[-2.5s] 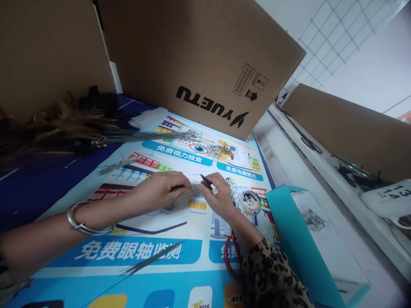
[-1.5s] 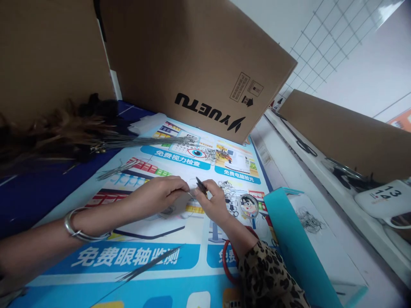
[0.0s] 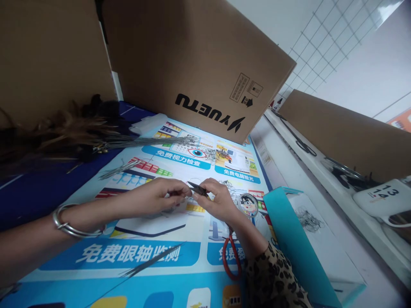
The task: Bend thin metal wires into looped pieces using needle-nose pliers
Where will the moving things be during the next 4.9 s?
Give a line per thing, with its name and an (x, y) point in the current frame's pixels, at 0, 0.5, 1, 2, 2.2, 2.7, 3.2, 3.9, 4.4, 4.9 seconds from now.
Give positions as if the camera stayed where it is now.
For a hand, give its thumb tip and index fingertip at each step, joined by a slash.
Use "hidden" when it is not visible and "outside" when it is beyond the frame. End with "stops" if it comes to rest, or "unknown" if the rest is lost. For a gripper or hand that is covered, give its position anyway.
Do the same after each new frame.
needle-nose pliers: (201, 191) (200, 191) (202, 189) (200, 179) (199, 180) (202, 178) (200, 180) (196, 183) (195, 183) (194, 185)
thin looped metal wire piece: (191, 195) (191, 195) (192, 195) (191, 186) (190, 187) (190, 186) (181, 174) (180, 176) stops
left hand: (184, 198)/(187, 202) (186, 198)/(185, 205) (187, 195)/(188, 201) (185, 187)/(189, 192) (186, 188)/(187, 194) (187, 187)/(185, 192) (178, 173)/(180, 178) (180, 175)/(179, 183) stops
right hand: (193, 195)/(199, 198) (194, 195)/(198, 199) (196, 194)/(201, 197) (194, 182)/(198, 186) (194, 183)/(197, 186) (195, 180)/(196, 183) (195, 184)/(196, 179) (194, 186)/(198, 182) (193, 187)/(200, 185) (192, 189)/(199, 187)

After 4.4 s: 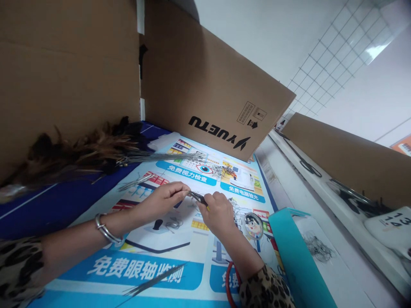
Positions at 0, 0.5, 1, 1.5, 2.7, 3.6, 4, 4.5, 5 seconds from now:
thin looped metal wire piece: (189, 192) (188, 194) (189, 194) (187, 193) (185, 199) (186, 198) (186, 199) (184, 200) (183, 202)
left hand: (189, 192)/(187, 200) (188, 193)/(186, 200) (188, 192)/(188, 198) (183, 191)/(188, 193) (186, 198)/(182, 204) (187, 196)/(184, 204) (185, 198)/(186, 202) (184, 199)/(184, 203) (181, 201)/(183, 205)
right hand: (199, 203)/(205, 202) (198, 205)/(205, 204) (196, 204)/(202, 202) (200, 201)/(204, 194) (195, 206)/(202, 207) (195, 206)/(202, 208) (196, 205)/(203, 208) (193, 207)/(200, 211) (192, 209)/(199, 209)

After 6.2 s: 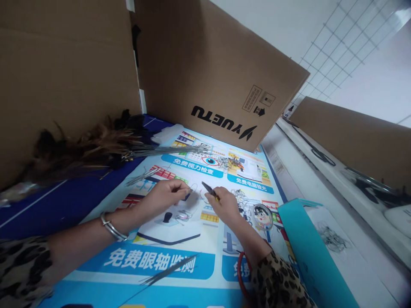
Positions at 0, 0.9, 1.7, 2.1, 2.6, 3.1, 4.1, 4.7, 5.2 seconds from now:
needle-nose pliers: (211, 191) (206, 202) (214, 191) (209, 196) stops
thin looped metal wire piece: (191, 192) (187, 195) (193, 198) (195, 203) (196, 206) stops
left hand: (192, 190)/(186, 196) (189, 187)/(184, 194) (193, 195)/(185, 204) (192, 205)/(188, 210) (194, 206)/(191, 211) (197, 207)/(191, 213) (192, 207)/(187, 210) (199, 205)/(192, 210) (200, 203)/(192, 212)
right hand: (207, 194)/(212, 200) (190, 210)/(202, 204) (207, 194)/(209, 198) (200, 203)/(201, 203) (199, 204)/(203, 207) stops

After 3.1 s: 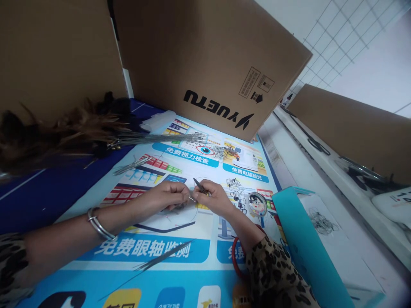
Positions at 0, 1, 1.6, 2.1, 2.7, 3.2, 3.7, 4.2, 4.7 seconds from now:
thin looped metal wire piece: (191, 198) (190, 194) (191, 195) (191, 196) (190, 187) (192, 186) (191, 186) (186, 184) (184, 185)
left hand: (191, 196)/(185, 201) (186, 196)/(181, 199) (193, 194)/(186, 199) (194, 191)/(186, 201) (189, 184)/(187, 191) stops
right hand: (194, 195)/(197, 198) (194, 196)/(198, 198) (195, 194)/(199, 197) (193, 194)/(196, 196) (194, 190)/(197, 191) (195, 191)/(198, 193) (196, 190)/(199, 194) (204, 189)/(205, 189) (196, 193)/(201, 196)

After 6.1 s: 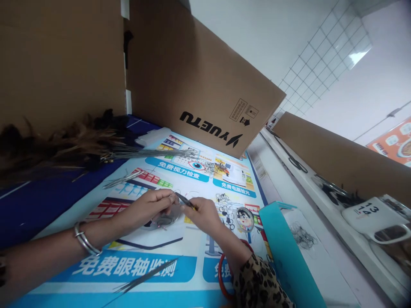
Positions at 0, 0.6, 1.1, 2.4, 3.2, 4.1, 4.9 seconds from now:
right hand: (183, 208)/(189, 215) (191, 205)/(194, 204) (191, 204)/(194, 203) (186, 206)/(192, 210) (190, 204)/(194, 202) (182, 208)/(188, 217) (184, 209)/(189, 212)

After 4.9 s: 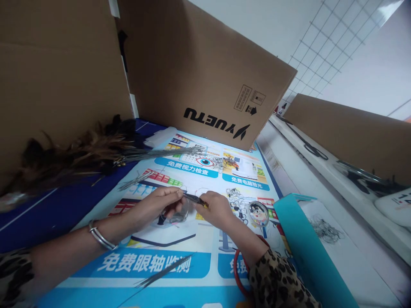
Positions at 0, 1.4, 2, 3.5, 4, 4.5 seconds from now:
needle-nose pliers: (198, 200) (196, 200) (197, 202) (199, 197) (205, 189) (207, 189)
thin looped metal wire piece: (183, 197) (184, 196) (183, 197) (189, 206) (192, 207) (192, 202)
left hand: (185, 191)/(185, 204) (186, 191)/(182, 201) (185, 192)/(179, 202) (192, 209)/(182, 217) (192, 207)/(181, 220) (191, 200)/(185, 212)
right hand: (195, 206)/(201, 208) (192, 205)/(200, 211) (191, 206)/(200, 213) (191, 202)/(194, 203) (193, 199)/(195, 202) (196, 196)/(198, 198)

